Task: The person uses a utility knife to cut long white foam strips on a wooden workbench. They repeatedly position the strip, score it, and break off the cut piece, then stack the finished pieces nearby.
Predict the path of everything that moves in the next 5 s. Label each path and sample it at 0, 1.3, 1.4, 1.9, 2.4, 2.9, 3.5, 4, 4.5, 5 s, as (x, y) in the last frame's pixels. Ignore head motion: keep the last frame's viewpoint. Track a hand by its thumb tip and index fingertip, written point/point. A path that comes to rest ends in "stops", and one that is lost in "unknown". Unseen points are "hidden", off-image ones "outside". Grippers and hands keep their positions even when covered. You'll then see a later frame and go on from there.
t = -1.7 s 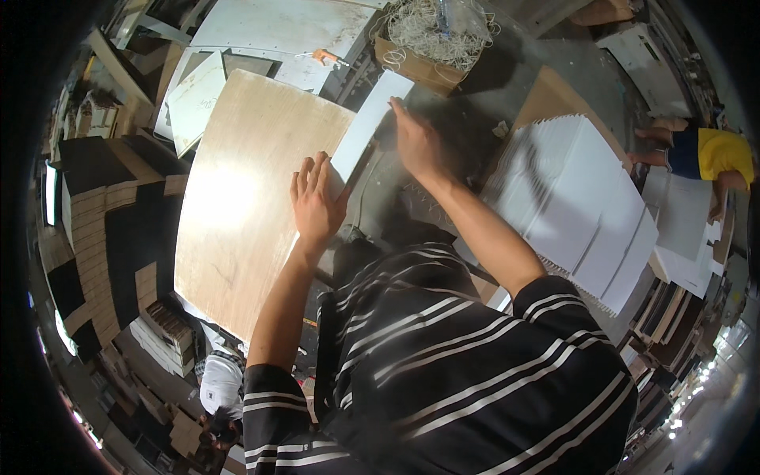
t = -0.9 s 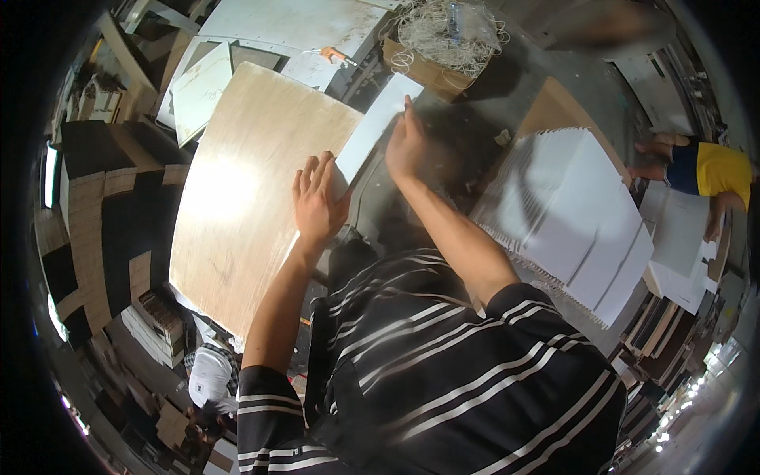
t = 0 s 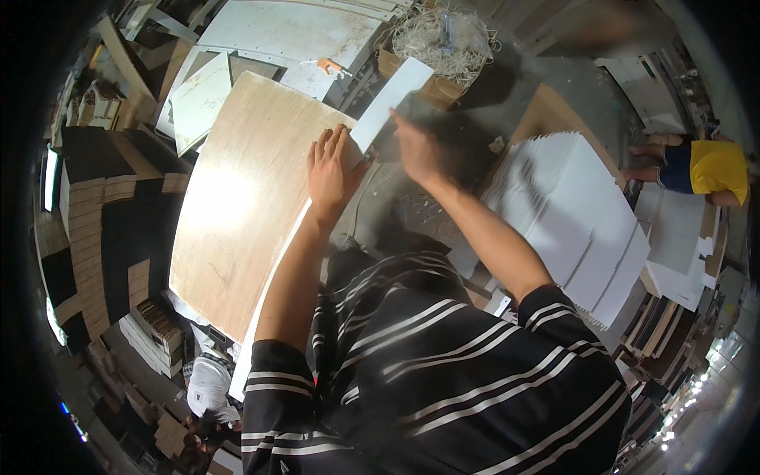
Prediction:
long white strip: (323, 190) (336, 193) (337, 192) (339, 192) (345, 191) (351, 168) (347, 183) (338, 202) (326, 221) (344, 196)
yellow utility knife: hidden hidden hidden hidden hidden (370, 190) (457, 124) (451, 128) (445, 132) (438, 135)
left hand: (363, 164)/(344, 129) (315, 248)/(297, 219) (315, 250)/(297, 222) (315, 250)/(299, 224) (324, 245)/(310, 214) (348, 196)/(332, 163) (289, 315)/(268, 290) (295, 305)/(277, 282) (298, 299)/(277, 277) (292, 311)/(273, 287)
right hand: (401, 134)/(391, 110) (413, 116)/(406, 92) (405, 128)/(396, 103) (419, 117)/(416, 111) (439, 88)/(437, 67) (373, 192)/(366, 168) (438, 84)/(433, 63) (381, 160)/(367, 139) (324, 283)/(305, 270) (432, 92)/(432, 69)

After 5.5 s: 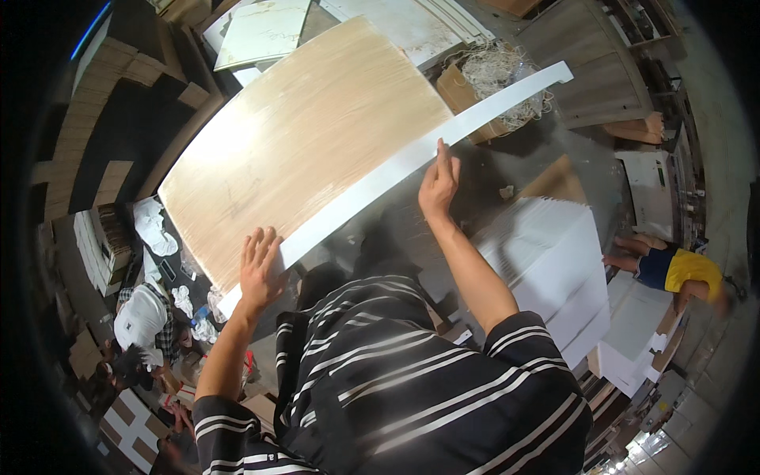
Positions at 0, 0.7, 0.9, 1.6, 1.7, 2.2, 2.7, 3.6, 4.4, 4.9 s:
long white strip: (380, 180) (347, 201) (340, 204) (338, 201) (337, 202) (340, 199) (339, 198) (334, 199) stops
left hand: (284, 269)/(279, 237) (290, 262)/(282, 227) (260, 285)/(248, 258) (244, 288)/(239, 276) (243, 287)/(239, 276) (244, 284)/(240, 275) (245, 286)/(242, 278) (255, 289)/(251, 289) (252, 287)/(248, 290) (249, 286)/(246, 291)
right hand: (435, 163)/(441, 139) (334, 246)/(326, 223) (379, 201)/(382, 177) (281, 285)/(265, 264) (273, 293)/(254, 276) (291, 274)/(277, 257) (324, 238)/(321, 216) (281, 296)/(262, 284) (278, 311)/(257, 296) (275, 318)/(253, 308)

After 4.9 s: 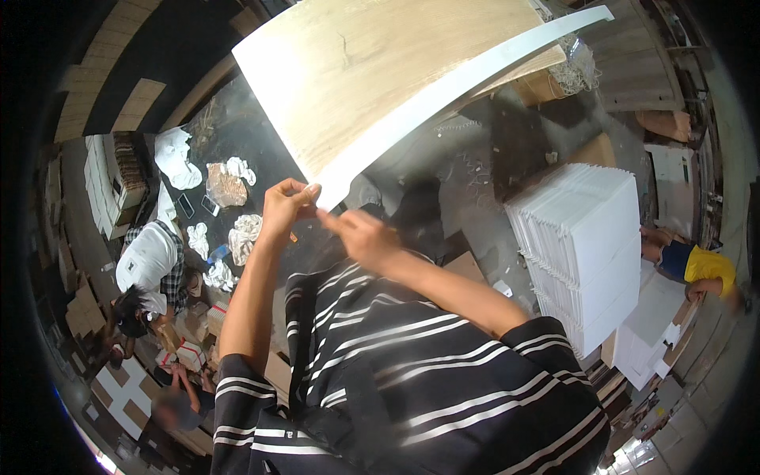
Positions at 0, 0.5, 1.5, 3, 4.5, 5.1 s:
long white strip: (439, 95) (439, 94) (414, 83) (430, 211) (392, 349) (427, 327)
yellow utility knife: hidden hidden (418, 227) (389, 41) hidden hidden
left hand: (315, 184)/(308, 191) (314, 184)/(306, 192) (262, 181)/(262, 184) (406, 263)/(397, 251) (472, 311)/(475, 320) (474, 297)/(483, 305)
right hand: (345, 225)/(321, 206) (354, 202)/(335, 182) (408, 197)/(406, 176) (408, 48)/(390, 31) (351, 357)/(363, 367) (398, 336)/(407, 344)

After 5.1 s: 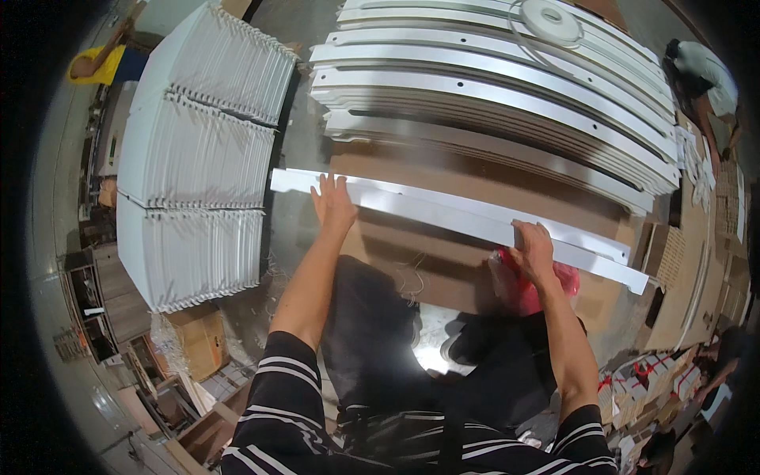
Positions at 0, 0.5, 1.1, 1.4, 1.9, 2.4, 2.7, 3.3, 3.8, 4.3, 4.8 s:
long white strip: (457, 221) (454, 199) (458, 205) (471, 210) (486, 214) (496, 213) (501, 213) (501, 214) (502, 213) (468, 205) (459, 201)
long white strip: (493, 145) (493, 145) (493, 145) (493, 145) (493, 145) (509, 144) (509, 142) (513, 148) (515, 151) (498, 153) (493, 153)
white strip with holes: hidden hidden hidden hidden hidden hidden hidden hidden (520, 162) (496, 162) (489, 162)
left hand: (347, 204)/(341, 176) (416, 202)/(419, 190) (418, 200)/(421, 197) (405, 198)/(409, 195) (402, 195)/(408, 187) (418, 197)/(431, 180) (429, 198)/(436, 180) (437, 197)/(445, 179) (439, 193)/(445, 178) (445, 199)/(449, 183) (453, 195)/(454, 183)
right hand: (513, 247)/(515, 223) (501, 222)/(503, 199) (507, 221)/(505, 206) (498, 218)/(498, 216) (481, 219)/(490, 209) (530, 161)/(531, 149) (529, 160)/(530, 149) (531, 153)/(531, 147) (529, 162)/(533, 152) (534, 170)/(536, 161) (547, 181)/(547, 161)

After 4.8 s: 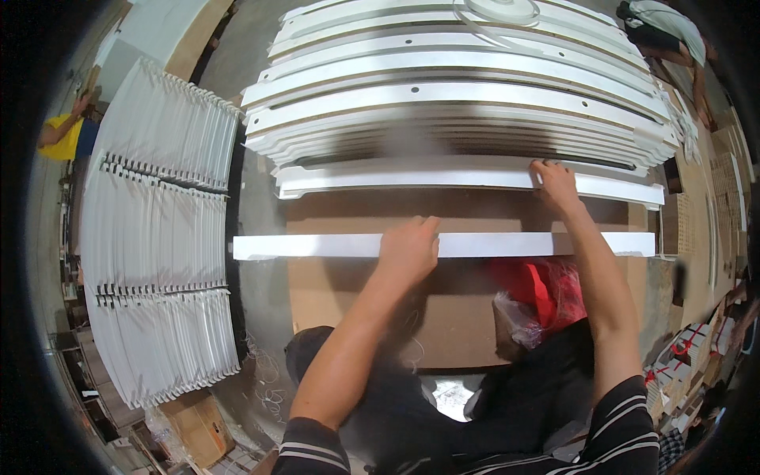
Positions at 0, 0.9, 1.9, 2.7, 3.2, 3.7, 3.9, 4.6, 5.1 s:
long white strip: (445, 245) (484, 243) stops
long white strip: (469, 178) (510, 174) (451, 189) (449, 337) (465, 348) (380, 394) (347, 415) (344, 474) (380, 468)
white strip with holes: (469, 188) (544, 216) stops
left hand: (436, 239)/(435, 223) (418, 197)/(408, 195) (386, 208)/(396, 191) (386, 333)/(396, 317) outside/(290, 462) outside unknown
right hand: (540, 192)/(534, 169) (507, 178)/(505, 167) (501, 214)/(495, 176) (513, 351)/(514, 326) outside/(627, 444) (698, 350)/(708, 314) (676, 342)/(682, 309) (276, 372)/(253, 332) (133, 363)/(131, 367)

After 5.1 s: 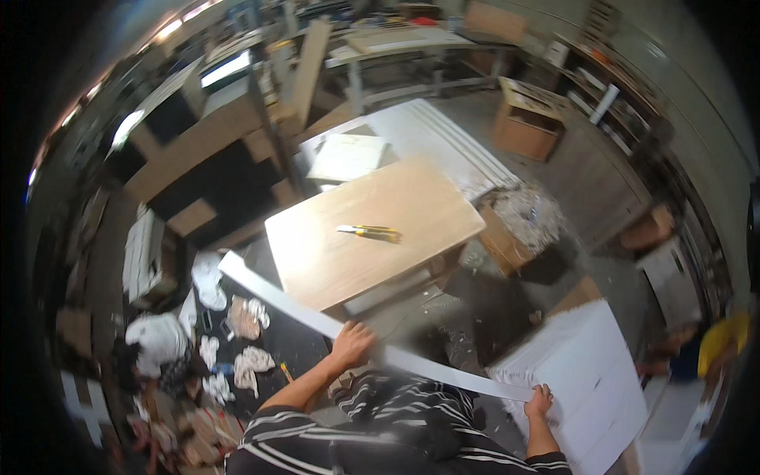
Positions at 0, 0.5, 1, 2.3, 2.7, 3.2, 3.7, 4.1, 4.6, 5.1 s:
long white strip: (370, 347) (392, 304) (373, 294) (404, 227) (461, 209) (465, 222) (470, 237) (452, 252) (439, 256) (432, 257)
yellow utility knife: (370, 233) (370, 233) (370, 233) (524, 311) (543, 316) (535, 352) (540, 280) (516, 244) stops
left hand: (367, 349)/(370, 341) (407, 314)/(415, 296) (423, 306)/(430, 288) (420, 236)/(425, 216) (473, 201)/(477, 191) (479, 232)/(484, 228) (469, 251)/(479, 223) (474, 256)/(474, 235) (471, 255)/(473, 231) (468, 251)/(475, 229)
right hand: (526, 404)/(533, 390) (551, 313)/(552, 300) (461, 242)/(454, 219) (515, 309)/(521, 312) (528, 311)/(532, 320) (525, 342)/(520, 356) (527, 291)/(528, 288) (512, 259)/(518, 251) (519, 256)/(519, 250) (516, 252)/(515, 246)

